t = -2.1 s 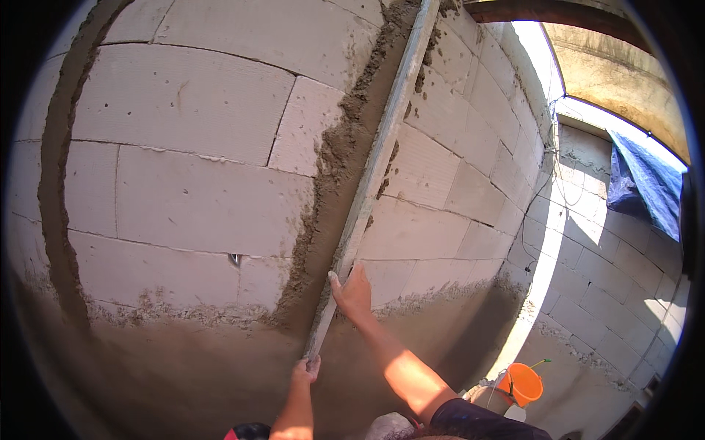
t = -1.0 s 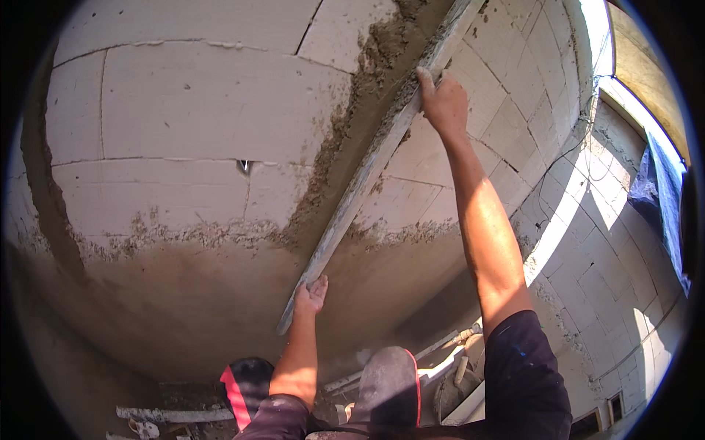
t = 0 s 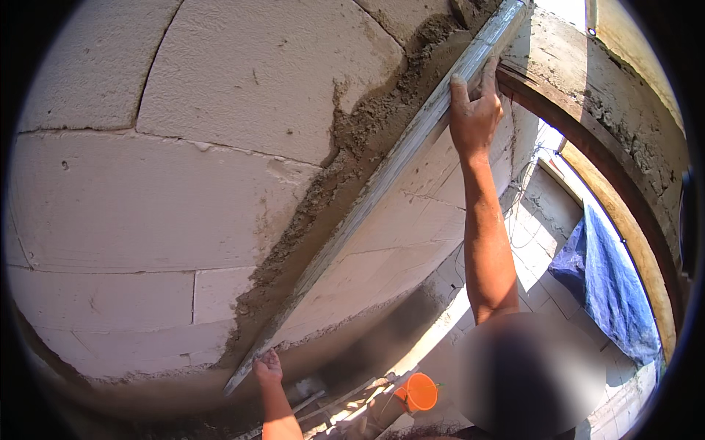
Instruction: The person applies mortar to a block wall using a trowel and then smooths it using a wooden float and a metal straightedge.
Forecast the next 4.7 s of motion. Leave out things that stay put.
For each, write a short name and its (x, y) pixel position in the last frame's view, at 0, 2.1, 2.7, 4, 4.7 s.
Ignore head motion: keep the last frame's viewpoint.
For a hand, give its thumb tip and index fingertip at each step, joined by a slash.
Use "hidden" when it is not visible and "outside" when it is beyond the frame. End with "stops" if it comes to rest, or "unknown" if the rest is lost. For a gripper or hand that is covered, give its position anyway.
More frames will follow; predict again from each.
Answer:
long metal straightedge: (369, 200) (343, 246) (338, 235) (380, 193) (390, 158)
left hand: (253, 357)/(261, 350) (269, 349)/(272, 345) (251, 356)/(252, 351) (259, 347)/(262, 342) (261, 340)/(264, 337)

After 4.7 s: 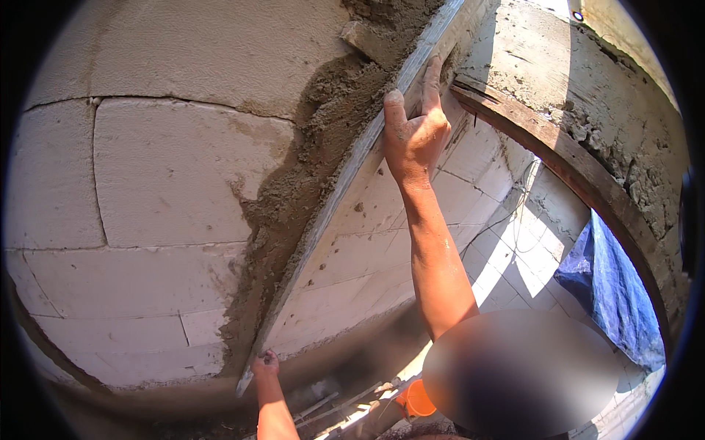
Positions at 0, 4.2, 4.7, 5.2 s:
long metal straightedge: (344, 189) (259, 310) (295, 235) (300, 217)
right hand: (387, 93)/(439, 64) (274, 212)/(317, 176) (302, 179)/(354, 134) (324, 139)/(376, 100)

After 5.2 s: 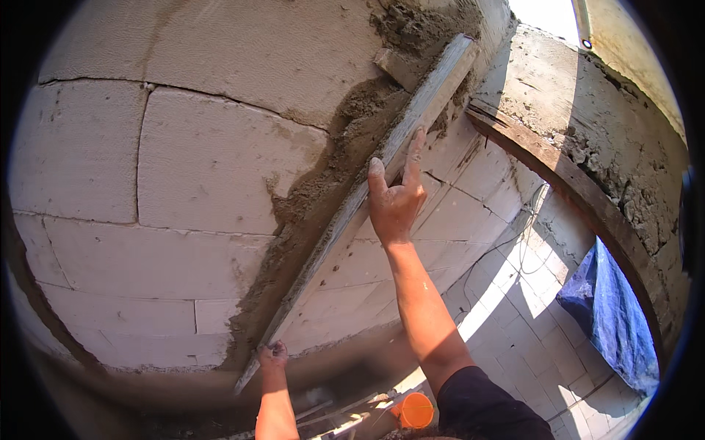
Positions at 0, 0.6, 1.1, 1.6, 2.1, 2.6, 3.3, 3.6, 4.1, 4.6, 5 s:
long metal straightedge: (344, 223) (335, 338) (253, 379) (235, 395) (223, 404) (222, 398) stops
wooden float: outside outside outside outside outside outside (243, 371) (245, 364) (260, 344) (255, 346) (251, 347)
left hand: (263, 343)/(269, 339) (246, 414)/(239, 415) (278, 383)/(266, 365) (233, 391)/(227, 383) (224, 397)/(216, 395) (219, 383)/(197, 379) (187, 323)/(165, 311) (191, 321)/(172, 309) (194, 323)/(176, 311) (194, 328)/(176, 313) (191, 321)/(177, 315)
right hand: (380, 157)/(424, 130) (335, 324)/(354, 304) (255, 406)/(265, 391) outside outside outside (242, 386)/(248, 381) (244, 382)/(250, 378) (254, 365)/(263, 356) unknown

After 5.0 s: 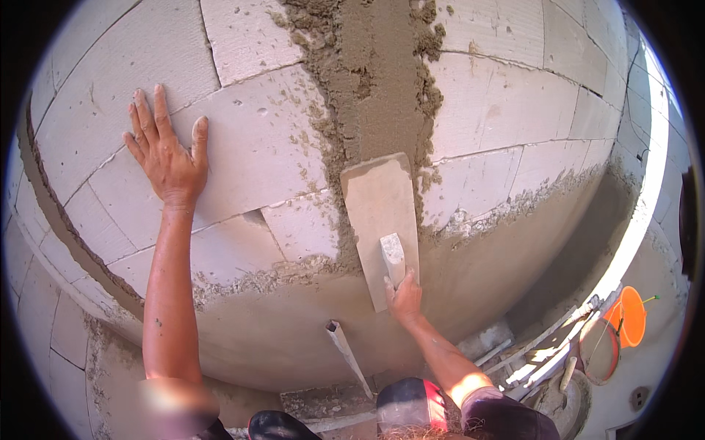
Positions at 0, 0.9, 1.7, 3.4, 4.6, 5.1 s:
wooden float: (383, 233) (387, 227) (393, 11) (391, 148) hidden hidden
right hand: (385, 278)/(405, 261) (386, 267)/(409, 250) outside (371, 20)/(402, 14) unknown

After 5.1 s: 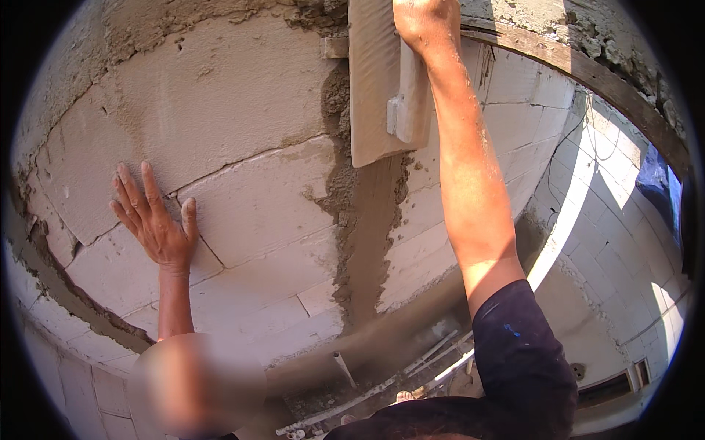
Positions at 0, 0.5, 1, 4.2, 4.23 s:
wooden float: (388, 60) (376, 87) (363, 185) (357, 313) (356, 311)
left hand: (192, 197)/(146, 162) (183, 209)/(136, 178) (192, 196)/(147, 159) (307, 387)/(281, 379) (309, 390)/(284, 383)
right hand: outside (378, 106)/(402, 102) (365, 198)/(384, 186) (355, 323)/(365, 315) (354, 327)/(363, 319)

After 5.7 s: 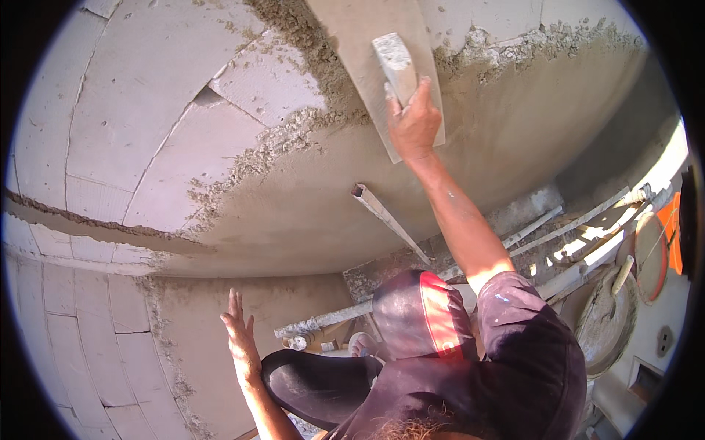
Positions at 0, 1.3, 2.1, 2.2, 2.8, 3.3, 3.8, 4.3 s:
wooden float: (388, 60) (370, 23) (445, 136) (483, 161) (537, 135) (457, 123) (452, 124) (391, 65)
left hand: (222, 315)/(232, 291) (234, 290)/(252, 269) (283, 293)/(280, 273) (312, 305)/(309, 287) (314, 298)/(322, 286) (218, 417)/(221, 396) outside (327, 329)/(309, 319)
right hand: (390, 103)/(417, 84) (374, 64)/(407, 52) (440, 159)/(457, 146) (471, 188)/(486, 175) (519, 165)/(539, 154) (449, 164)/(471, 145) (447, 155)/(464, 134) (390, 100)/(409, 96)

